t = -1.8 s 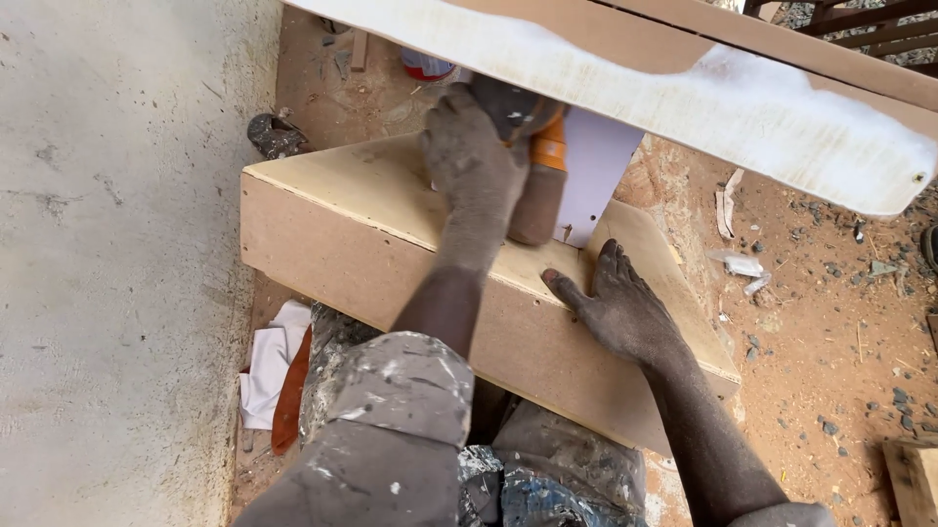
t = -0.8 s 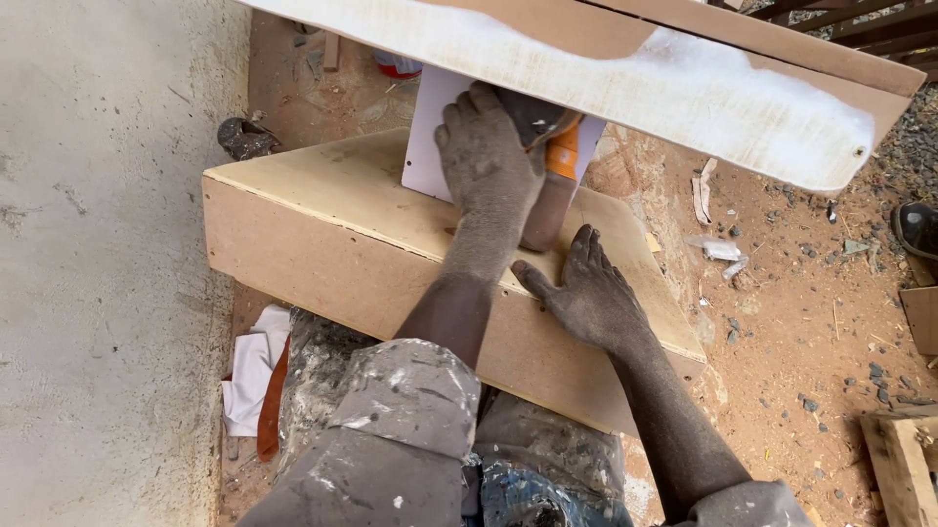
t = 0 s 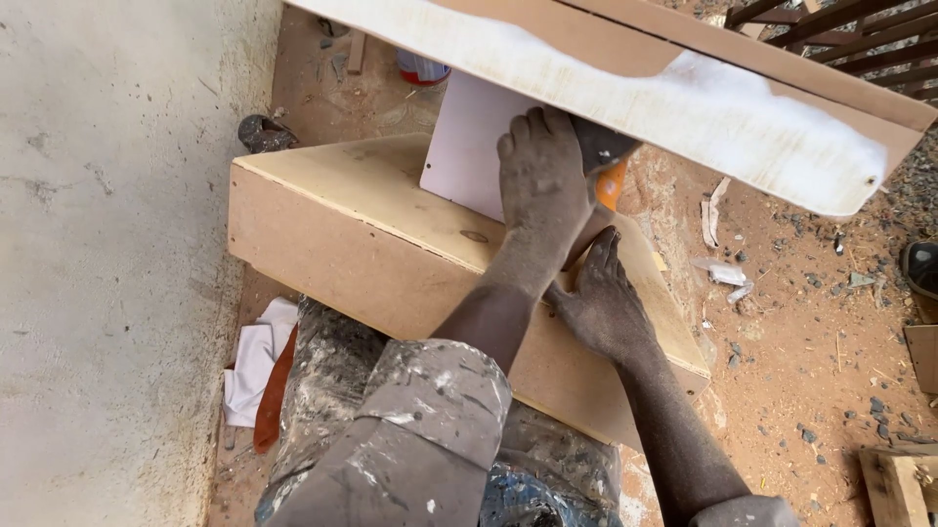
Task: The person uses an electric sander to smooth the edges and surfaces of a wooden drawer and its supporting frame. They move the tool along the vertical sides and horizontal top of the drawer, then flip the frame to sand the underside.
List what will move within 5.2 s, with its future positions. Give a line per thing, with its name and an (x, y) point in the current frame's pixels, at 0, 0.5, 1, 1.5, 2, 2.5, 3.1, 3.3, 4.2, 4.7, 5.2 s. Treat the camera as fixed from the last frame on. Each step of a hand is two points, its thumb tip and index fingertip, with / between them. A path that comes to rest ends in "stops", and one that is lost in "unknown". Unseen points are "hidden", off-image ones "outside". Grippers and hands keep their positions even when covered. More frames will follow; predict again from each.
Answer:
orange and black electric sander: (595, 165) (483, 126) (580, 172) (485, 131) (503, 150) (584, 171) (482, 148) (547, 167) (482, 149) (587, 180) (488, 138)
left hand: (584, 176)/(544, 114) (485, 130)/(412, 98) (572, 190)/(521, 136) (492, 145)/(423, 109) (521, 111)/(442, 89) (592, 165)/(538, 121) (483, 103)/(404, 105) (561, 156)/(478, 112) (499, 149)/(414, 92) (587, 203)/(543, 109) (502, 138)/(417, 62)
right hand: (542, 275)/(603, 238) (540, 267)/(608, 238) (547, 284)/(617, 238) (539, 279)/(616, 235) (537, 280)/(610, 240) (550, 286)/(616, 241) (526, 281)/(606, 231) (525, 283)/(608, 228) (533, 277)/(617, 223) (529, 278)/(617, 224) (539, 273)/(610, 233)

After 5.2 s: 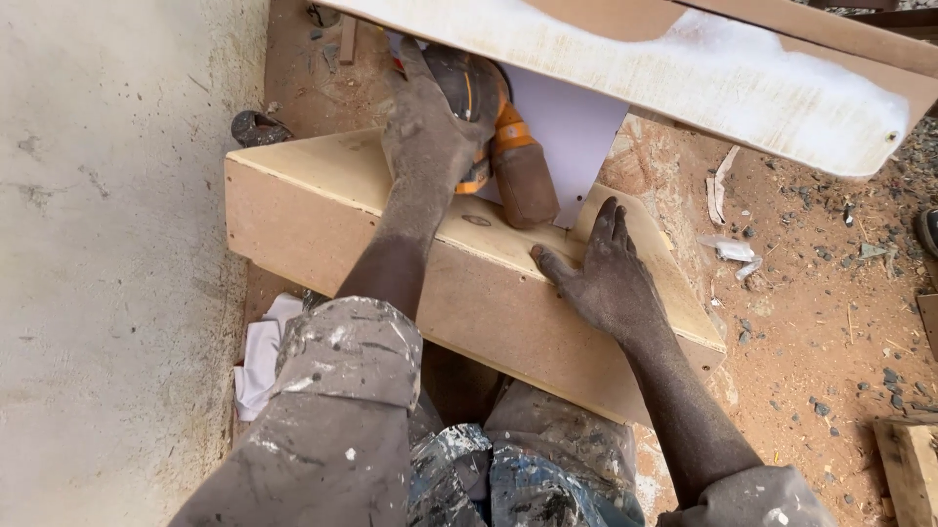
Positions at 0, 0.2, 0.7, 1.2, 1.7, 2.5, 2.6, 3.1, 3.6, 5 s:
orange and black electric sander: (482, 114) (472, 118) (597, 148) (586, 144) (613, 138) (486, 105) (532, 119) (545, 128) (529, 156) (470, 145)
left hand: (497, 113)/(405, 38) (492, 122)/(398, 53) (599, 165)/(546, 70) (604, 146)/(524, 86) (636, 144)/(572, 83) (524, 86)/(414, 43) (559, 119)/(456, 52) (564, 130)/(461, 75) (538, 139)/(443, 146) (463, 135)/(382, 154)
right hand: (541, 249)/(613, 205) (537, 248)/(611, 204) (536, 251)/(631, 213) (535, 263)/(631, 211) (542, 257)/(632, 213) (540, 258)/(618, 210) (542, 259)/(617, 212) (536, 259)/(630, 206) (528, 252)/(633, 203) (545, 259)/(629, 197)

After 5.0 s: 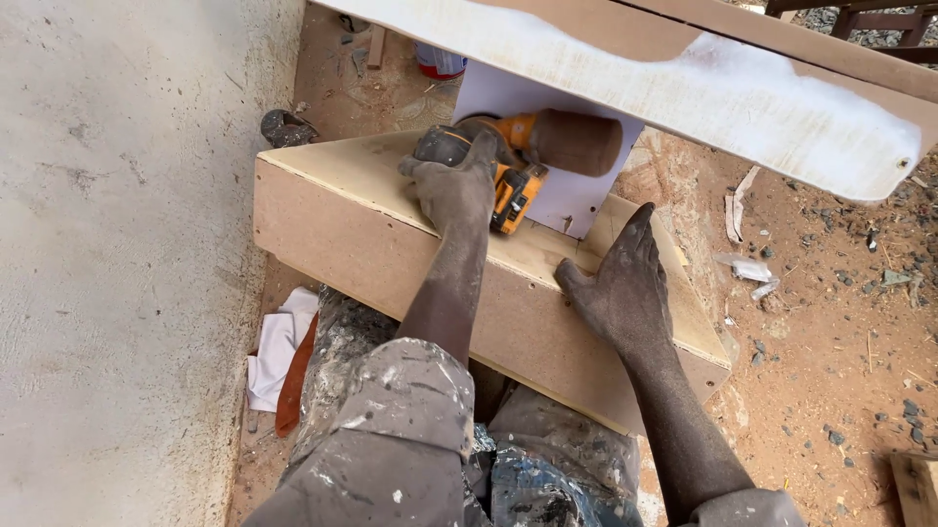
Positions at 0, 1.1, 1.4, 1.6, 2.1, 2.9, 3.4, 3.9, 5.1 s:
orange and black electric sander: (498, 152) (520, 164) (530, 171) (505, 158) (548, 169) (527, 130) (515, 113) (578, 159) (587, 169)
left hand: (493, 142)/(412, 157) (526, 147)/(436, 157) (536, 152)/(445, 160) (508, 141)/(419, 157) (550, 160)/(462, 170) (560, 121)/(474, 76) (549, 114)/(465, 57) (550, 194)/(603, 102) (553, 171)/(627, 149)
right hand: (565, 265)/(650, 211) (564, 266)/(650, 212) (562, 263)/(651, 210) (563, 265)/(649, 209) (562, 265)/(644, 213) (567, 275)/(611, 199) (575, 270)/(567, 224) (496, 236)/(493, 219) (495, 281)/(496, 244)

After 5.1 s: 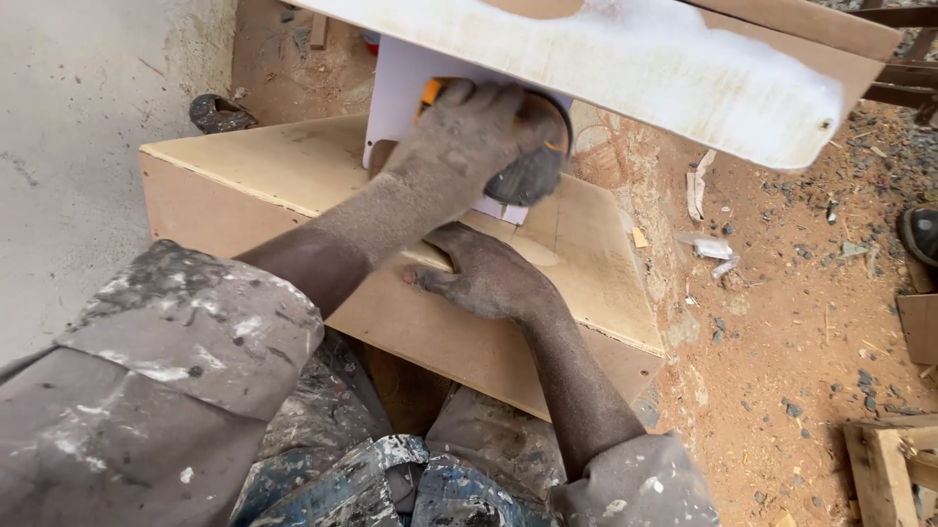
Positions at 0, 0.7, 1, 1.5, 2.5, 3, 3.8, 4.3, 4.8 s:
orange and black electric sander: (506, 151) (499, 144) (480, 112) (435, 147) (439, 157) (414, 149) (374, 120) (398, 134) (306, 162)
left hand: (471, 154)/(546, 127) (458, 160)/(530, 117) (454, 139)/(502, 79) (463, 160)/(462, 152) (432, 179)/(472, 177) (444, 183)/(453, 166) (384, 127)/(403, 112) (389, 146)/(431, 129) (280, 190)/(316, 192)
right hand: (407, 278)/(416, 237) (418, 278)/(416, 231) (414, 278)/(408, 219) (417, 279)/(409, 222) (405, 274)/(398, 241) (407, 275)/(425, 275) (414, 267)/(433, 242) (416, 275)/(439, 252) (446, 286)/(477, 268)

